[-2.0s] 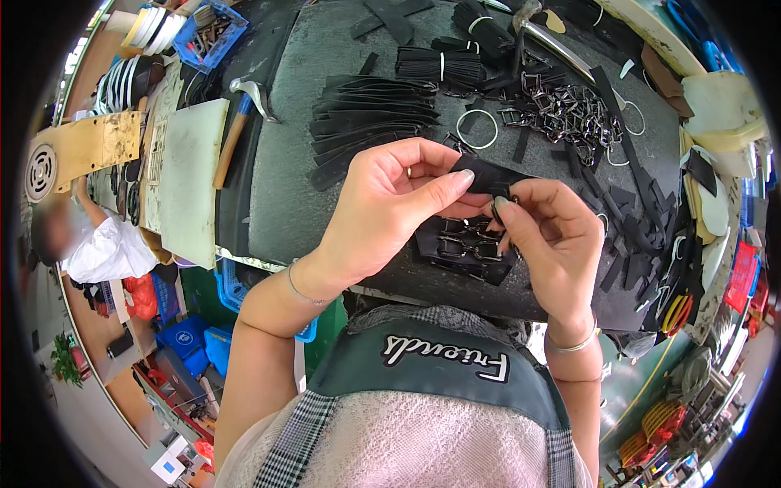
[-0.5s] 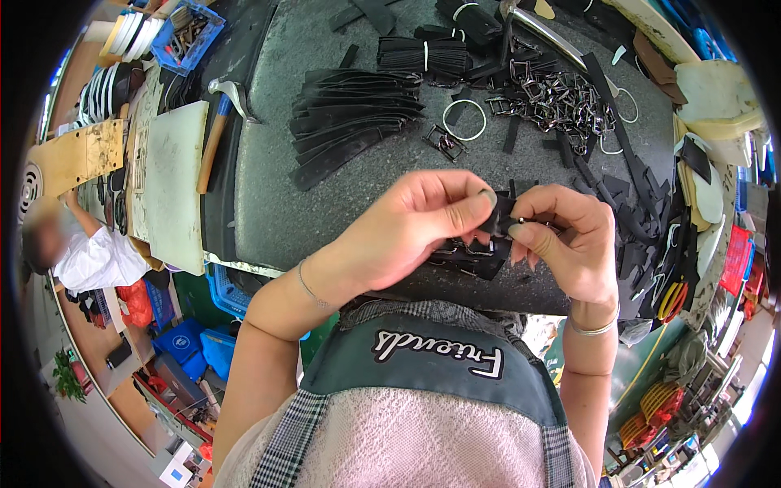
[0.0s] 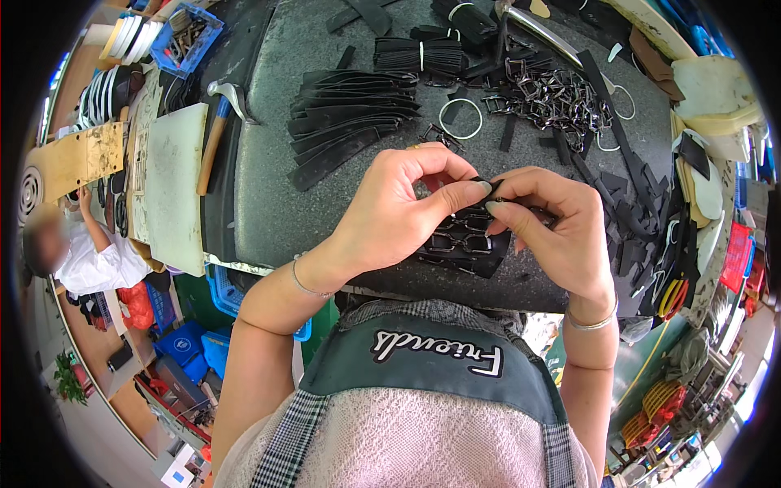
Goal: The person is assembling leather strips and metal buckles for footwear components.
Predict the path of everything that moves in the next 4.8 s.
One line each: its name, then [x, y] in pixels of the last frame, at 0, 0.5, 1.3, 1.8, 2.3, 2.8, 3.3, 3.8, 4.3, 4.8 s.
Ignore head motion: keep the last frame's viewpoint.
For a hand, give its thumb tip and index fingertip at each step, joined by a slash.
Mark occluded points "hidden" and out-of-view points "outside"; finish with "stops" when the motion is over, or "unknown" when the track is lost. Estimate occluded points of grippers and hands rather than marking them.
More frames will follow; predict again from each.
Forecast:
wide black leather strip: [491, 188] [516, 207] [490, 209] [489, 209] [496, 180] [482, 229] [460, 173] [466, 169] [462, 177] [480, 157]
metal horsebit buckle: [531, 220] [537, 219] [493, 213] [496, 200] [499, 187] [480, 233] [467, 185] [493, 171] [501, 174] [482, 185]
narrow black leather loop strip: hidden hidden hidden hidden hidden hidden hidden [510, 184] [523, 158] [490, 175]
left hand: [478, 196]/[472, 192] [479, 211]/[488, 201] [473, 184]/[478, 190] [489, 176]/[487, 184] [469, 149]/[478, 155] [459, 249]/[481, 202] [462, 180]/[479, 172] [490, 192]/[498, 162] [492, 194]/[505, 169] [460, 151]/[465, 144]
right hand: [498, 208]/[497, 200] [502, 211]/[511, 201] [510, 215]/[496, 203] [511, 211]/[506, 180] [502, 209]/[514, 181] [484, 234]/[476, 216] [539, 146]/[545, 135] [519, 193]/[521, 178] [516, 182]/[514, 158] [500, 192]/[502, 172]

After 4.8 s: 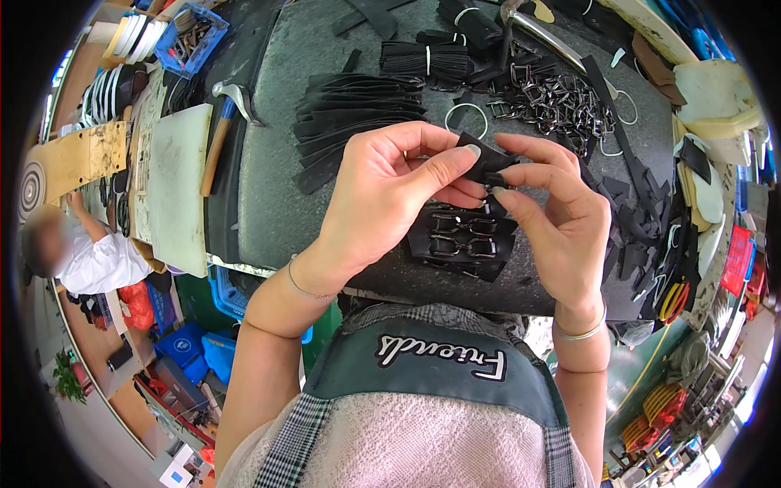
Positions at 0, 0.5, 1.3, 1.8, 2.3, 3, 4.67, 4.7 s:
wide black leather strip: [486, 161] [474, 166] [493, 162] [505, 168] [464, 198] [506, 196] [489, 193] [490, 193]
metal horsebit buckle: [488, 189] hidden hidden hidden [481, 207] hidden [499, 194] [499, 194]
narrow black leather loop strip: [495, 179] [489, 179] hidden hidden hidden hidden [526, 197] [526, 197]
left hand: [466, 155]/[472, 148] [467, 175]/[467, 161] [466, 165]/[481, 151] [490, 177]/[497, 162] [465, 184]/[456, 191] [499, 171]/[491, 178] [462, 179]/[474, 168] [460, 179]/[471, 168]
right hand: [505, 196]/[508, 177] [494, 187]/[494, 174] [489, 169]/[507, 163] [496, 178]/[516, 174] [503, 212]/[492, 201] [521, 216]/[523, 198] [564, 182]/[537, 177] [564, 182]/[537, 175]

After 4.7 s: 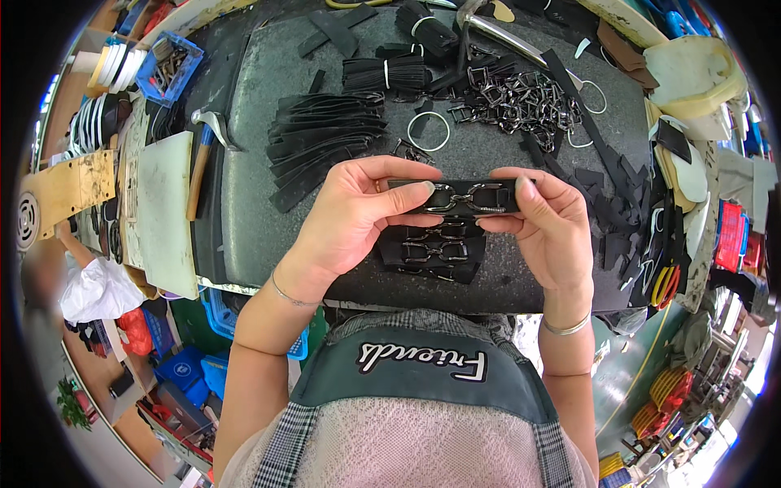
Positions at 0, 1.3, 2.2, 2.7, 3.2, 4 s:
wide black leather strip: [454, 198] [448, 217] stops
metal horsebit buckle: [463, 198] [441, 219] stops
metal horsebit buckle: hidden hidden [500, 162] [484, 178] [469, 189] [463, 181]
narrow black leather loop strip: hidden hidden [514, 165] [496, 181] [499, 176] [472, 174]
left hand: [421, 187]/[433, 176] [492, 136]/[500, 128] [486, 174]/[485, 156] [481, 164]/[483, 157] [462, 165]/[459, 159] [457, 205]/[446, 108]
right hand: [527, 179]/[499, 175] [583, 186]/[585, 177] [519, 184]/[523, 171] [504, 182]/[507, 168] [509, 174]/[511, 160] [484, 189]/[483, 178]

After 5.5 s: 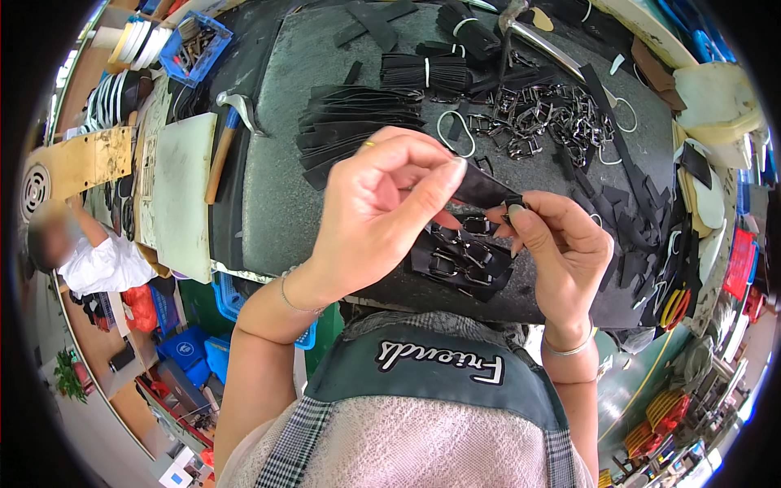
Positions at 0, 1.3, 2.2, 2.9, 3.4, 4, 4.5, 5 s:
metal horsebit buckle: [508, 215] [526, 240] hidden hidden hidden hidden hidden hidden
narrow black leather loop strip: [514, 201] [514, 241] hidden hidden hidden hidden hidden hidden
wide black leather strip: [486, 189] [510, 230] [493, 207] [530, 214] [529, 224] [490, 216] [484, 220] [489, 223]
left hand: [451, 169]/[458, 157] [489, 206]/[509, 219] [465, 207]/[462, 204] [513, 211]/[511, 207] [495, 180]/[499, 180] [486, 204]/[487, 203] [477, 201]/[475, 202] [477, 202]/[485, 202]
right hand: [519, 214]/[514, 200] [528, 247]/[525, 240] [495, 226]/[496, 201] [530, 212]/[535, 190] [529, 220]/[528, 197] [504, 214]/[498, 203] [501, 238]/[500, 224] [496, 236]/[507, 226]

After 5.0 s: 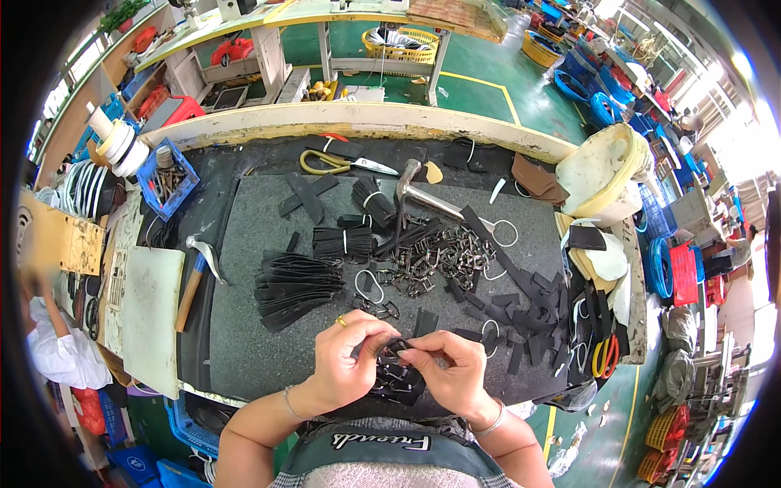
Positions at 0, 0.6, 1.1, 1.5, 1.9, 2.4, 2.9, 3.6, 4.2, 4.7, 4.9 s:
metal horsebit buckle: hidden hidden [414, 314] [390, 332] [382, 332] [370, 331] [360, 319] [346, 318] [382, 315] [383, 316] [388, 313]
wide black leather strip: [395, 345] [398, 347] [403, 316] [390, 333] [378, 330] [361, 325] [348, 315] [335, 314] [371, 316] [369, 319] [376, 325]
narrow black leather loop strip: hidden hidden hidden hidden hidden hidden hidden hidden [405, 284] [397, 316] [400, 312]
left hand: [384, 333]/[389, 332] [393, 335]/[390, 338] [375, 293]/[378, 296] [374, 336]/[380, 324] [364, 319]/[385, 320] [364, 325]/[383, 327] [357, 316]/[359, 303] [344, 313]/[346, 299] [383, 320]/[381, 306] [388, 323]/[381, 308] [391, 326]/[392, 310]
right hand: [403, 353]/[410, 345] [416, 356]/[412, 347] [420, 326]/[413, 323] [412, 333]/[404, 324] [410, 316]/[416, 279] [409, 322]/[408, 310] [452, 304]/[445, 293] [387, 264]/[387, 261] [434, 296]/[430, 284] [417, 328]/[415, 320] [410, 319]/[406, 312]

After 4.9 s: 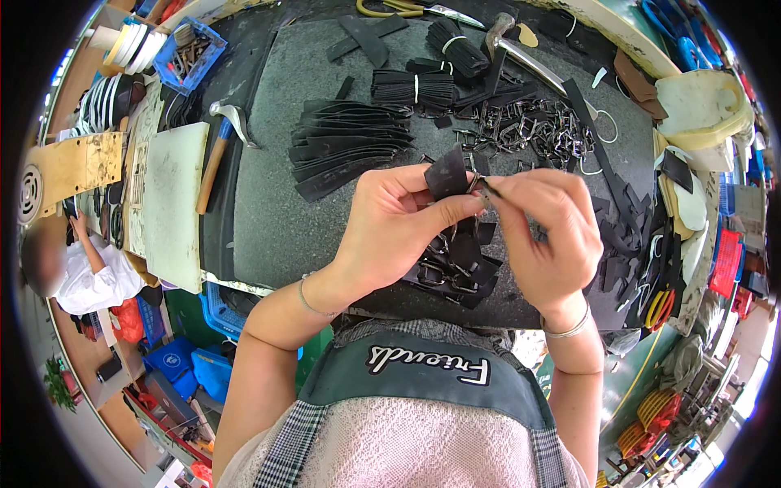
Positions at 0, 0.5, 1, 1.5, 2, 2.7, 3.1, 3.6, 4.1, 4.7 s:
metal horsebit buckle: [475, 185] [478, 195] [489, 218] hidden hidden hidden hidden hidden hidden [476, 233]
wide black leather strip: [455, 200] [458, 172] [461, 201] [468, 225] [472, 204] [478, 198] [476, 202] [493, 219] [476, 200] [476, 226]
narrow black leather loop strip: [491, 188] [493, 184] [479, 218] [487, 229] hidden hidden hidden hidden hidden hidden
left hand: [475, 205]/[479, 183] [450, 169]/[462, 163] [443, 191]/[443, 193] [451, 204]/[462, 219] [460, 211]/[455, 204] [450, 208]/[457, 196] [466, 216]/[464, 208] [467, 225]/[470, 218] [458, 210]/[456, 195] [458, 206]/[462, 211]
right hand: [500, 199]/[504, 189] [494, 199]/[493, 187] [489, 226]/[489, 213] [502, 235]/[501, 228] [490, 222]/[493, 212] [470, 205]/[484, 198] [479, 228]/[489, 213] [480, 223]/[496, 221] [480, 220]/[488, 207] [490, 228]/[488, 221]

